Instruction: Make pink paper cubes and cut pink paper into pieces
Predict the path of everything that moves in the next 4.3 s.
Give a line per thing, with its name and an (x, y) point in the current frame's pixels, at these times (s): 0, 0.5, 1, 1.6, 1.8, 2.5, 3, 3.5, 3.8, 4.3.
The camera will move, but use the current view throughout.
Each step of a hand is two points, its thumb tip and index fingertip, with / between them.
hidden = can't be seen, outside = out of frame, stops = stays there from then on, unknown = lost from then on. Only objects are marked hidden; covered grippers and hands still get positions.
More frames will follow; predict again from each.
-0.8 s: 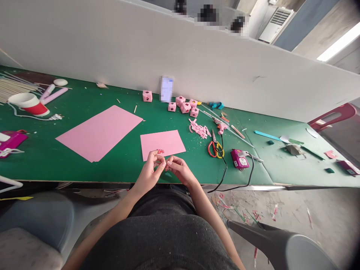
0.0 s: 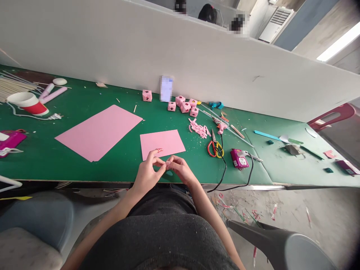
small folded pink paper sheet: (163, 144) (163, 144) (163, 144) (163, 144) (163, 144) (163, 144) (162, 144) (148, 143) stops
left hand: (166, 164)/(163, 151) (165, 164)/(162, 152) (164, 164)/(161, 153) (164, 165)/(162, 151) (165, 163)/(162, 153) (156, 171)/(157, 160) (156, 169)/(157, 159) (155, 169)/(151, 157) (154, 161)/(152, 150) (160, 159)/(161, 151)
right hand: (166, 162)/(170, 166) (165, 163)/(169, 166) (165, 163)/(170, 166) (170, 158)/(167, 158) (172, 156)/(169, 157) (157, 165)/(154, 157) (180, 159)/(180, 152) (183, 159)/(183, 152) (190, 156)/(193, 151) (189, 149)/(187, 150)

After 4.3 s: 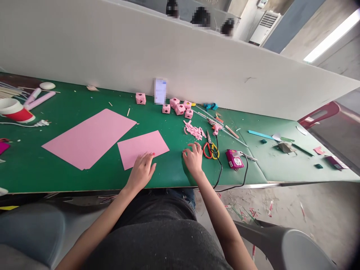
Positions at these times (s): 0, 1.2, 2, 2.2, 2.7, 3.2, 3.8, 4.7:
small folded pink paper sheet: (143, 149) (157, 148) (145, 145) (149, 148) (157, 153) (170, 153) (169, 157) (158, 153)
left hand: (155, 164)/(156, 156) (155, 159)/(162, 158) (150, 152)/(155, 153) (153, 155)/(158, 156) (148, 160)/(151, 162) (128, 159)/(131, 158) (154, 166)/(159, 161) (143, 160)/(140, 151)
right hand: (185, 152)/(183, 154) (166, 153)/(162, 153) (188, 149)/(186, 151) (178, 153)/(179, 148) (163, 159)/(161, 158) (179, 160)/(177, 158) (166, 166)/(163, 164) (187, 156)/(184, 158)

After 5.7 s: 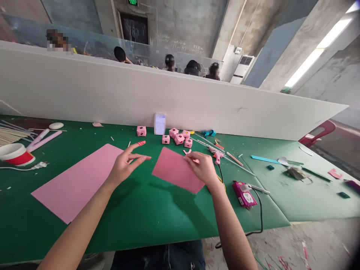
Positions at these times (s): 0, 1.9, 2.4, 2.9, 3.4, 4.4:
small folded pink paper sheet: (179, 170) (163, 173) (154, 167) (152, 170) (152, 177) (163, 167)
left hand: (146, 157)/(143, 146) (151, 165)/(151, 167) (136, 163)/(137, 160) (135, 163)/(138, 161) (144, 167)/(153, 169) (156, 173)/(156, 168)
right hand: (183, 157)/(183, 161) (191, 158)/(177, 164) (194, 159)/(192, 156) (168, 168)/(166, 163) (162, 178)/(159, 168) (162, 175)/(162, 167)

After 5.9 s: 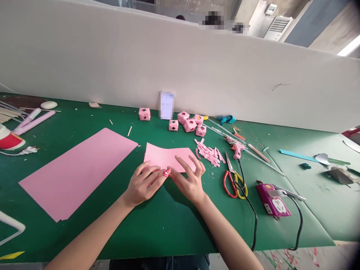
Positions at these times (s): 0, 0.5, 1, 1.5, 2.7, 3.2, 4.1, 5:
small folded pink paper sheet: (170, 159) (170, 158) (163, 154) (155, 151) (165, 157) (154, 152) (175, 149) (165, 158)
left hand: (163, 175)/(168, 174) (164, 176)/(166, 178) (156, 167)/(158, 173) (144, 160)/(147, 165) (159, 170)/(162, 171) (147, 161)/(148, 166) (163, 177)/(164, 173) (162, 171)/(173, 166)
right hand: (170, 172)/(169, 170) (172, 171)/(173, 174) (185, 163)/(187, 165) (203, 155)/(203, 157) (176, 167)/(175, 171) (197, 155)/(195, 157) (188, 159)/(186, 157) (173, 167)/(169, 169)

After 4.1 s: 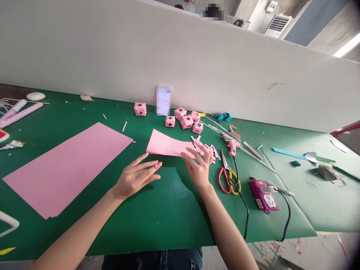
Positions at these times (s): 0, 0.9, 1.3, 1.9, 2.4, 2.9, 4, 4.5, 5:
small folded pink paper sheet: (171, 146) (161, 154) (165, 151) (170, 150) (168, 152) (175, 158) (163, 152) (162, 155) (157, 154)
left hand: (159, 173)/(160, 169) (157, 167)/(169, 162) (152, 163)/(162, 160) (144, 156)/(152, 153) (148, 159)/(152, 157) (158, 170)/(163, 169) (143, 160)/(143, 164) (143, 162)/(144, 166) (143, 165)/(143, 166)
right hand: (184, 156)/(182, 154) (169, 163)/(165, 165) (173, 161)/(168, 161) (178, 157)/(174, 158) (172, 161)/(170, 161) (166, 166)/(165, 169) unknown

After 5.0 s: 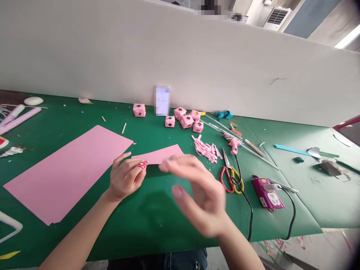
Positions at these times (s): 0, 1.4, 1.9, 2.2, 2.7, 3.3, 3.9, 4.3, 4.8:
small folded pink paper sheet: (157, 156) (164, 152) (164, 152) (163, 153) (166, 154) (153, 148) (137, 153) (132, 153) (142, 153)
left hand: (143, 167)/(143, 168) (154, 167)/(158, 165) (153, 164)/(154, 164) (152, 163)/(152, 164) (154, 167)/(159, 166) (142, 157)/(144, 156) (152, 166)/(162, 160) (148, 162)/(153, 153) (151, 165)/(161, 157)
right hand: (161, 186)/(163, 175) (164, 165)/(160, 163) (170, 164)/(165, 153) (167, 164)/(168, 167) (161, 167)/(159, 168) (179, 156)/(177, 158) (162, 165)/(160, 168) (177, 158)/(175, 158) (166, 164)/(163, 165)

